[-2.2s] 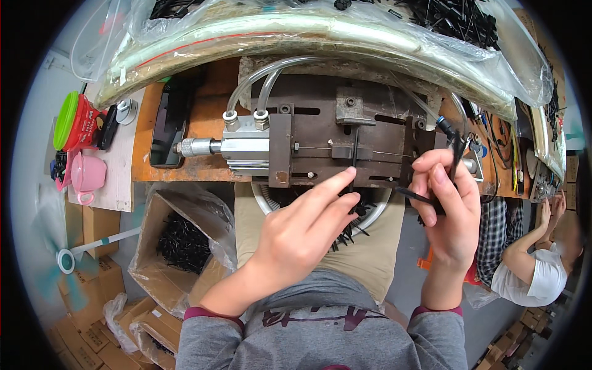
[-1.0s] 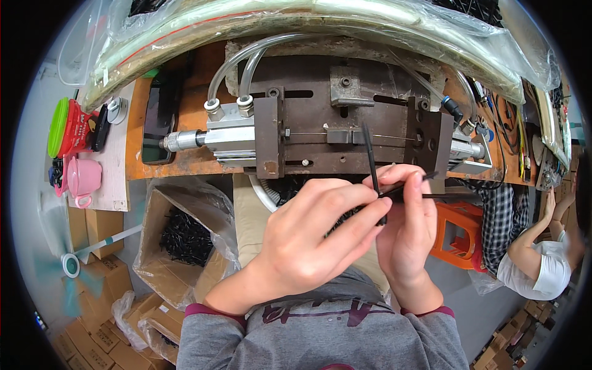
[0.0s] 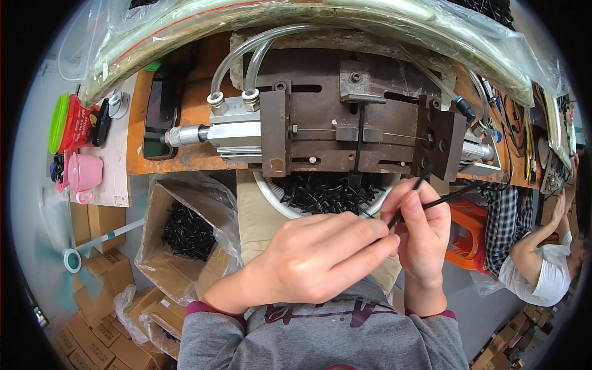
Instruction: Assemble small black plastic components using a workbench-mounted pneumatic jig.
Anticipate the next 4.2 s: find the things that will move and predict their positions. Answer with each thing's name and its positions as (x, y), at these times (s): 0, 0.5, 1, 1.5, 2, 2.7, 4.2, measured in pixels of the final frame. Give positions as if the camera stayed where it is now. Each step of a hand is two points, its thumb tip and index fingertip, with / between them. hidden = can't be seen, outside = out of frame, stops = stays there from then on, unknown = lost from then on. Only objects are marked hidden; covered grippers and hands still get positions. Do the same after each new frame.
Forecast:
black plastic applicator stem: (406, 202) (359, 130) (359, 147) hidden hidden hidden hidden
black plastic applicator stem: hidden (464, 211) (452, 199) (356, 131) (358, 130) (361, 123) hidden
bunch of black plastic stems: hidden hidden hidden hidden hidden outside (469, 168)
left hand: (374, 258)/(391, 240) (351, 196)/(357, 176) (381, 229)/(396, 205) (350, 206)/(366, 182) (352, 199)/(358, 180) (351, 188)/(355, 174) (350, 196)/(356, 177)
right hand: (413, 188)/(387, 200) (481, 193)/(436, 233) (474, 181)/(420, 184) outside outside outside (447, 175)/(468, 148)

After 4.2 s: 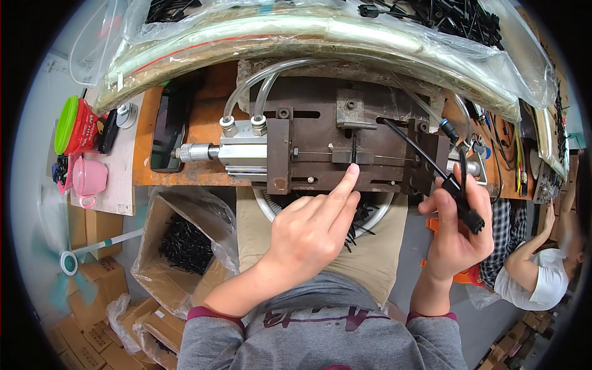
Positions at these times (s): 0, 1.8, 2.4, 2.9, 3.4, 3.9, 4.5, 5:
black plastic applicator stem: hidden hidden (447, 214) (428, 209) (375, 163) (355, 144) (352, 163) hidden
black plastic applicator stem: hidden hidden hidden hidden hidden hidden (373, 154) (353, 155)
black plastic applicator stem: hidden hidden hidden hidden hidden hidden (397, 172) (434, 205)
left hand: (344, 212)/(350, 195) (400, 254)/(394, 238) (359, 208)/(356, 196) (349, 204)/(354, 186) (361, 225)/(372, 200) (352, 205)/(351, 190) (370, 213)/(365, 196) (350, 219)/(355, 199)
right hand: (433, 192)/(452, 166) (393, 227)/(418, 171) (459, 217)/(433, 234) (421, 212)/(418, 198) (436, 127)/(426, 107) (393, 10)/outside (370, 201)/(364, 189) (402, 203)/(389, 186)

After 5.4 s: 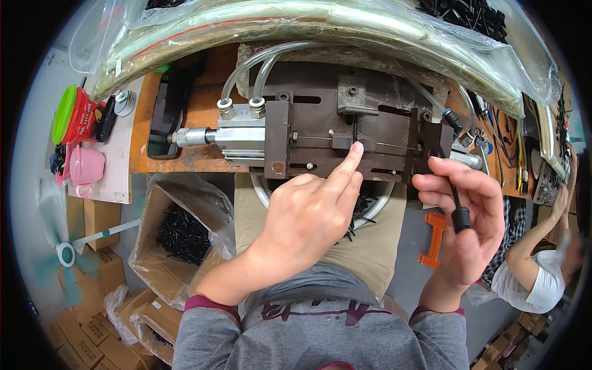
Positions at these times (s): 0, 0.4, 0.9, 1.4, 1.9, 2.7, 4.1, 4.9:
black plastic applicator stem: (355, 135) (354, 160) hidden hidden hidden hidden hidden hidden
black plastic applicator stem: (455, 194) (393, 157) (352, 135) hidden hidden hidden hidden hidden
black plastic applicator stem: hidden hidden hidden (382, 71) (358, 140) (356, 132) (356, 134) hidden
black plastic applicator stem: hidden hidden hidden hidden hidden outside (448, 160) (353, 134)
left hand: (344, 198)/(349, 179) (384, 65)/(379, 47) outside (361, 146)/(374, 117) (349, 211)/(352, 191) (349, 198)/(353, 179) (352, 201)/(355, 178) outside
right hand: (462, 233)/(449, 169) (377, 204)/(388, 188) (348, 196)/(355, 185) (478, 12)/outside outside outside (430, 198)/(452, 166) (354, 197)/(356, 184)

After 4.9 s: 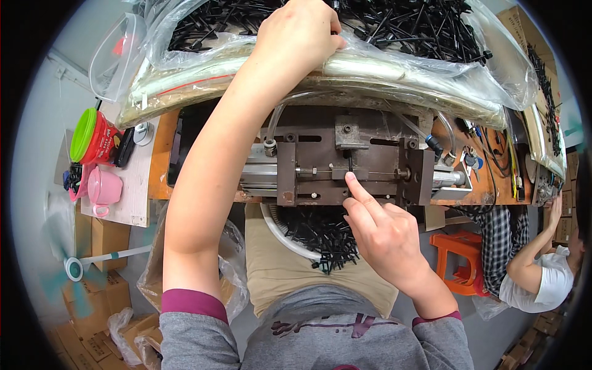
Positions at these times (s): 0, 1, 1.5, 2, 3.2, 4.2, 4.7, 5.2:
black plastic applicator stem: hidden (363, 152) (352, 171) (352, 167) hidden hidden hidden hidden
black plastic applicator stem: hidden hidden (395, 124) (399, 179) hidden hidden hidden hidden
black plastic applicator stem: hidden hidden hidden hidden (375, 111) (352, 167) (353, 163) hidden
bunch of black plastic stems: hidden hidden hidden hidden hidden (413, 6) (443, 74) (418, 179)
left hand: (339, 41)/(331, 30) (345, 219)/(354, 195) (346, 226)/(349, 208) (350, 223)/(353, 201) (364, 151)/(360, 130) (353, 224)/(352, 209) (350, 220)/(350, 206) (358, 252)/(373, 233)
right hand: (354, 220)/(355, 208) (362, 97)/(356, 111) (432, 145)/(408, 120) (390, 225)/(404, 199) (412, 35)/(410, 16) (382, 21)/(384, 10) (434, 80)/(427, 57) (404, 193)/(409, 166)

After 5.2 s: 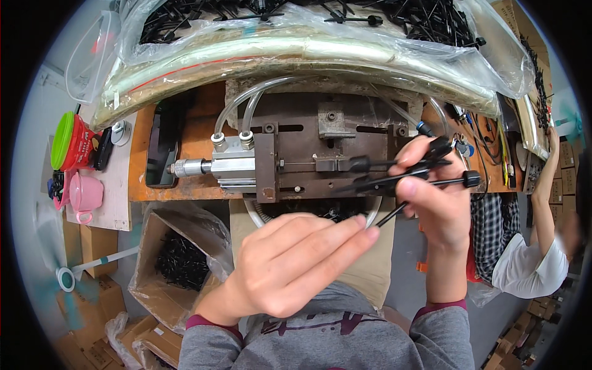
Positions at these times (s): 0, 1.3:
bunch of black plastic stems: (412, 171) (422, 201)
left hand: (347, 252)/(362, 232) (338, 254)/(348, 229)
right hand: (396, 187)/(400, 157) (419, 209)/(415, 185)

